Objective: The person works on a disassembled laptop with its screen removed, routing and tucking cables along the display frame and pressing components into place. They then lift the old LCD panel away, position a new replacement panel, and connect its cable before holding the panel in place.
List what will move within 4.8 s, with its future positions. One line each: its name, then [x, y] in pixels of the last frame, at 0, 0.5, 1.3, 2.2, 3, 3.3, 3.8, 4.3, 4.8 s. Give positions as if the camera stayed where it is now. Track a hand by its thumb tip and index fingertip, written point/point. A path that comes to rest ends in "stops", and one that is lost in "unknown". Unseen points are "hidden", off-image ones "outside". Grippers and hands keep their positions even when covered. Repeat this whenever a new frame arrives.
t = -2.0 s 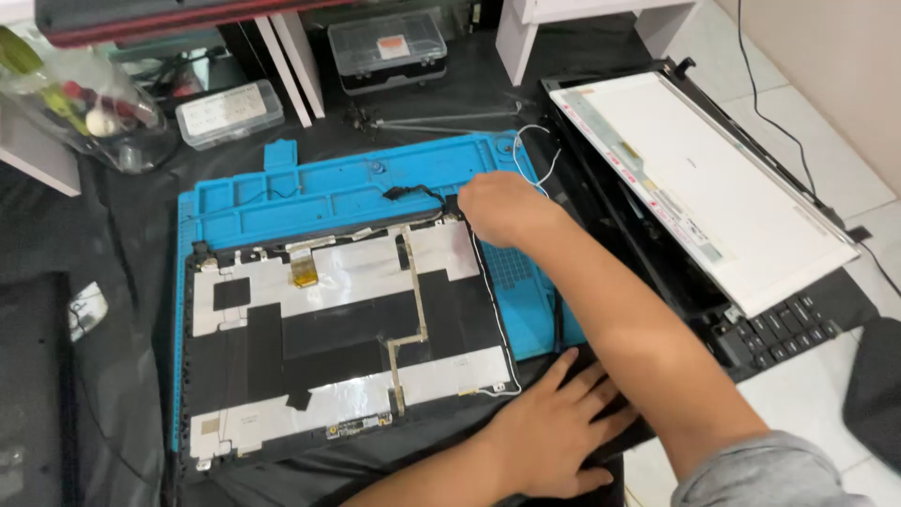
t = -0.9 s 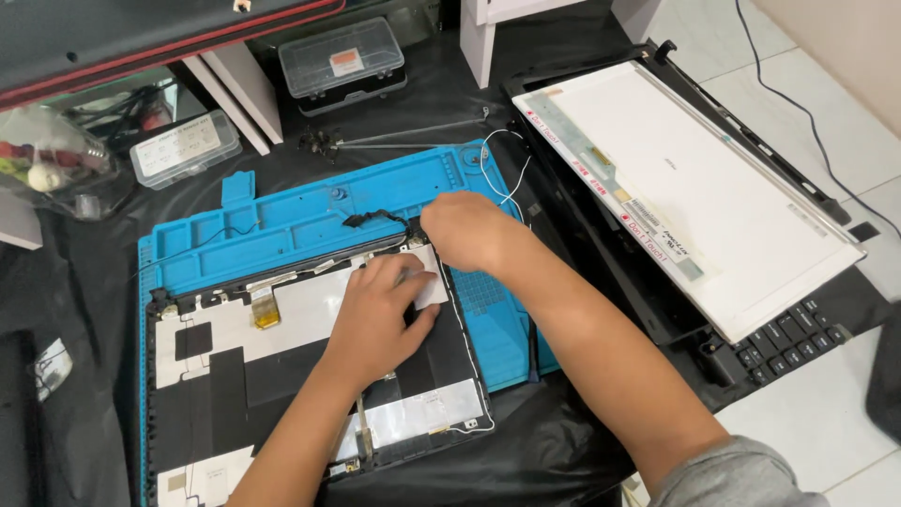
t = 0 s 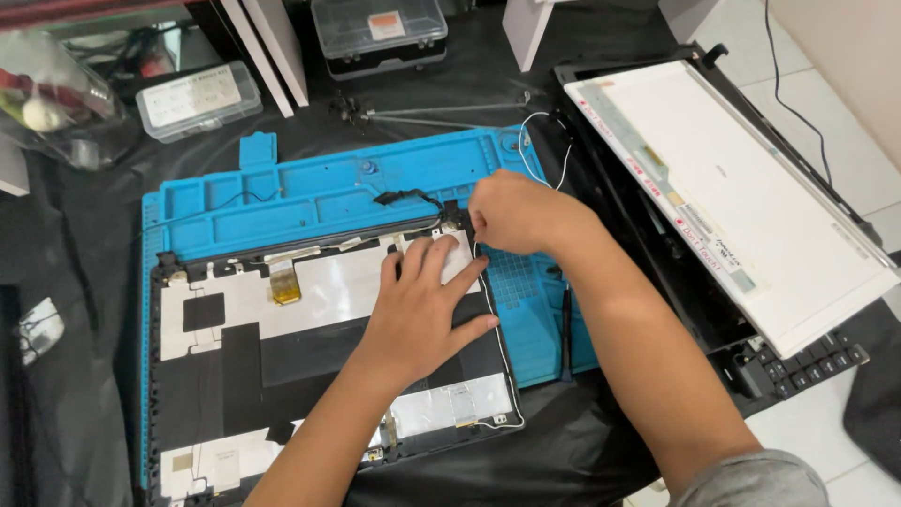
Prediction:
thin white antenna wire: [476, 242] [479, 243] [478, 226] [477, 229] [474, 226] [476, 224] [475, 224] [473, 221] [474, 237]
right hand: [486, 239]/[486, 234] [490, 231]/[488, 230] [484, 229]/[482, 221] [487, 215]/[485, 215] [480, 216]/[487, 210] [484, 212]/[490, 210] [477, 213]/[483, 210] [488, 209]/[481, 214] [478, 221]/[472, 224]

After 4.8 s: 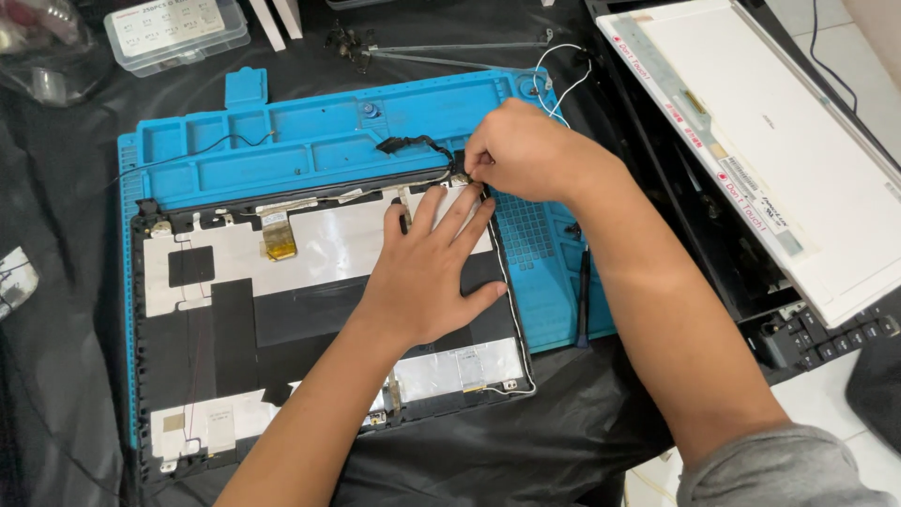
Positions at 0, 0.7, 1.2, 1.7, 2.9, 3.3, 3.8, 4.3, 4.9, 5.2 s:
thin white antenna wire: [481, 189] [480, 181] [474, 188] [468, 165] [465, 155] [455, 161] stops
black wrapped display cable: [418, 139] [419, 139] [431, 143] [442, 148] [432, 147] [430, 142] [424, 143] [434, 151] [445, 140] [447, 136]
left hand: [500, 289]/[485, 202] [477, 262]/[466, 196] [469, 174]/[455, 170] [459, 171]/[450, 164] [432, 152]/[432, 146] [429, 155]/[425, 140] [425, 154]/[406, 108] [440, 154]/[435, 144] [434, 170]/[432, 114] [444, 176]/[424, 94]
right hand: [486, 172]/[480, 175] [478, 158]/[458, 150] [445, 142]/[443, 105] [478, 143]/[473, 137] [490, 118]/[506, 115] [454, 140]/[436, 129] [452, 160]/[449, 145] [465, 150]/[450, 146] [461, 165]/[458, 142] [468, 171]/[474, 148]

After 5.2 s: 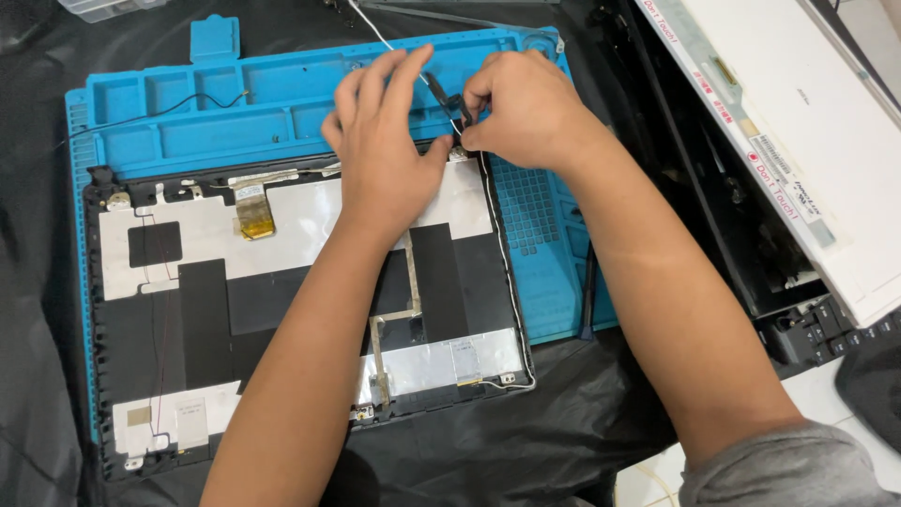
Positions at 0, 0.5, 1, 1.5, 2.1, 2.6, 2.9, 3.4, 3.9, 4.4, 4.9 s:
black wrapped display cable: [450, 101] [456, 102] [448, 138] [453, 99] [450, 94] [446, 116] [434, 119] [435, 125] [435, 124] [436, 125] [445, 126]
left hand: [446, 147]/[428, 51] [437, 152]/[420, 58] [443, 151]/[429, 87] [444, 146]/[431, 102] [444, 150]/[432, 104] [434, 148]/[444, 100] [435, 129]/[433, 109] [446, 144]/[428, 123] [444, 147]/[428, 128] [450, 150]/[428, 129] [444, 157]/[428, 132]
right hand: [472, 143]/[480, 117] [473, 145]/[488, 125] [468, 153]/[466, 126] [466, 145]/[485, 126] [471, 144]/[483, 113] [456, 145]/[460, 108] [460, 126]/[456, 117] [462, 136]/[461, 119] stops

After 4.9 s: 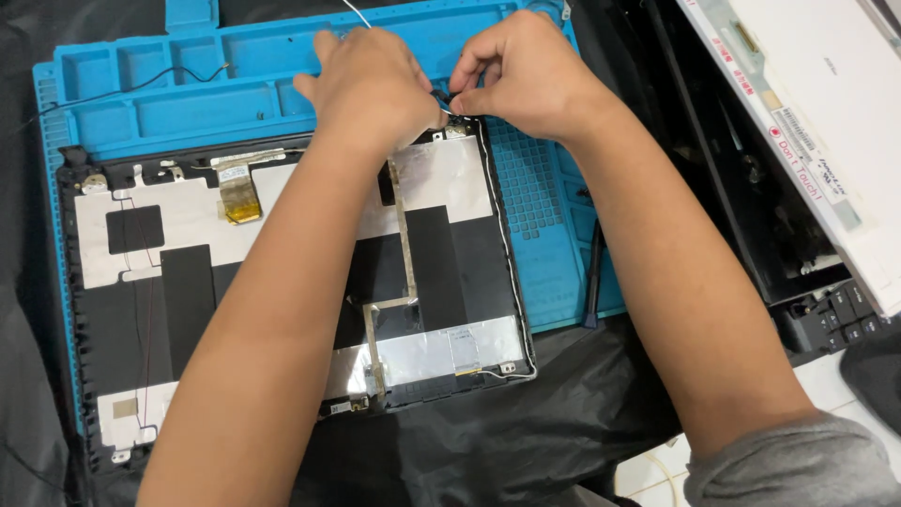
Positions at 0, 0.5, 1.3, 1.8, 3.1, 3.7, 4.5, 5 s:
black wrapped display cable: [438, 94] [446, 96] [444, 106] [439, 104] [443, 102] [438, 102] [439, 104] [421, 102]
left hand: [438, 128]/[419, 101] [444, 114]/[413, 77] [426, 137]/[420, 110] [440, 142]/[420, 117] [442, 142]/[420, 117] [443, 142]/[421, 113] [433, 112]/[418, 107] [419, 123]/[415, 96]

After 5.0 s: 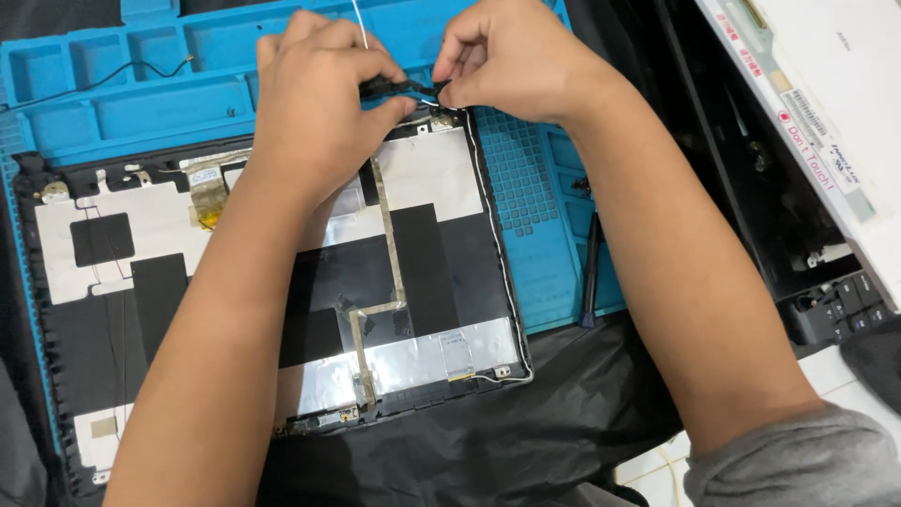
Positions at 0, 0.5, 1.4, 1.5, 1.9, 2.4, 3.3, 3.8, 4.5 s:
thin white antenna wire: [431, 103] [438, 97] [94, 376] stops
black wrapped display cable: [405, 86] [402, 77] [409, 59] [409, 59] [409, 59] [409, 59] [409, 59] hidden hidden
left hand: [401, 110]/[396, 81] [402, 95]/[393, 81] [338, 169]/[335, 134] [320, 177]/[313, 140] [19, 389]/[14, 362] outside outside [17, 505]/[17, 497] outside/[45, 506]
right hand: [442, 102]/[443, 80] [438, 101]/[439, 81] [448, 54]/[449, 49] [452, 49]/[450, 46] [448, 32]/[451, 33] unknown

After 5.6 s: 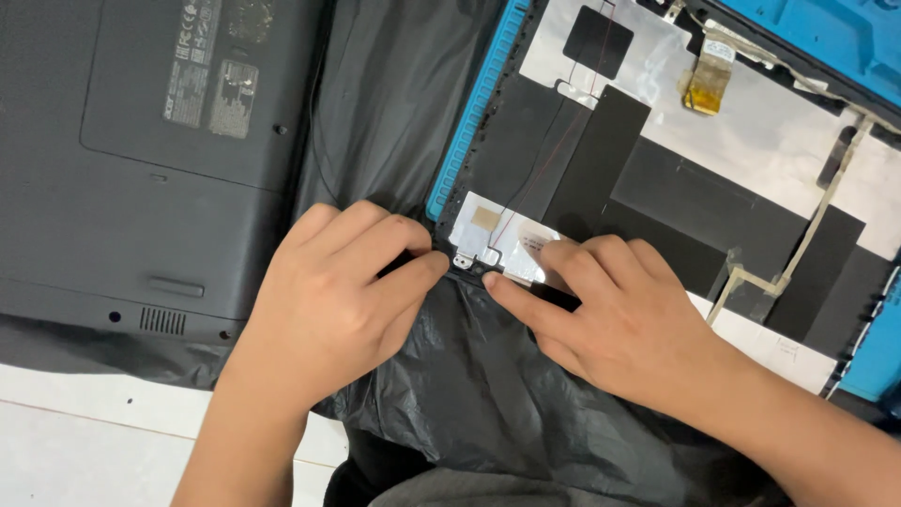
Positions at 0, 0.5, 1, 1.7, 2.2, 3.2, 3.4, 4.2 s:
thin black antenna wire: [317, 166] [314, 163] [320, 164] [329, 166] [333, 159] [350, 157] [346, 145] [391, 170]
left hand: [425, 278]/[439, 263] [429, 284]/[441, 262] [415, 281]/[429, 258] [408, 280]/[410, 274] [404, 268]/[411, 250] [413, 319]/[413, 251] [415, 317]/[418, 250] [421, 318]/[427, 251]
right hand: [542, 327]/[497, 284] [546, 333]/[489, 281] [538, 333]/[492, 277] [471, 340]/[459, 280] [476, 341]/[453, 274] [498, 241]/[424, 233] [465, 245]/[401, 228] [470, 197]/[453, 187]

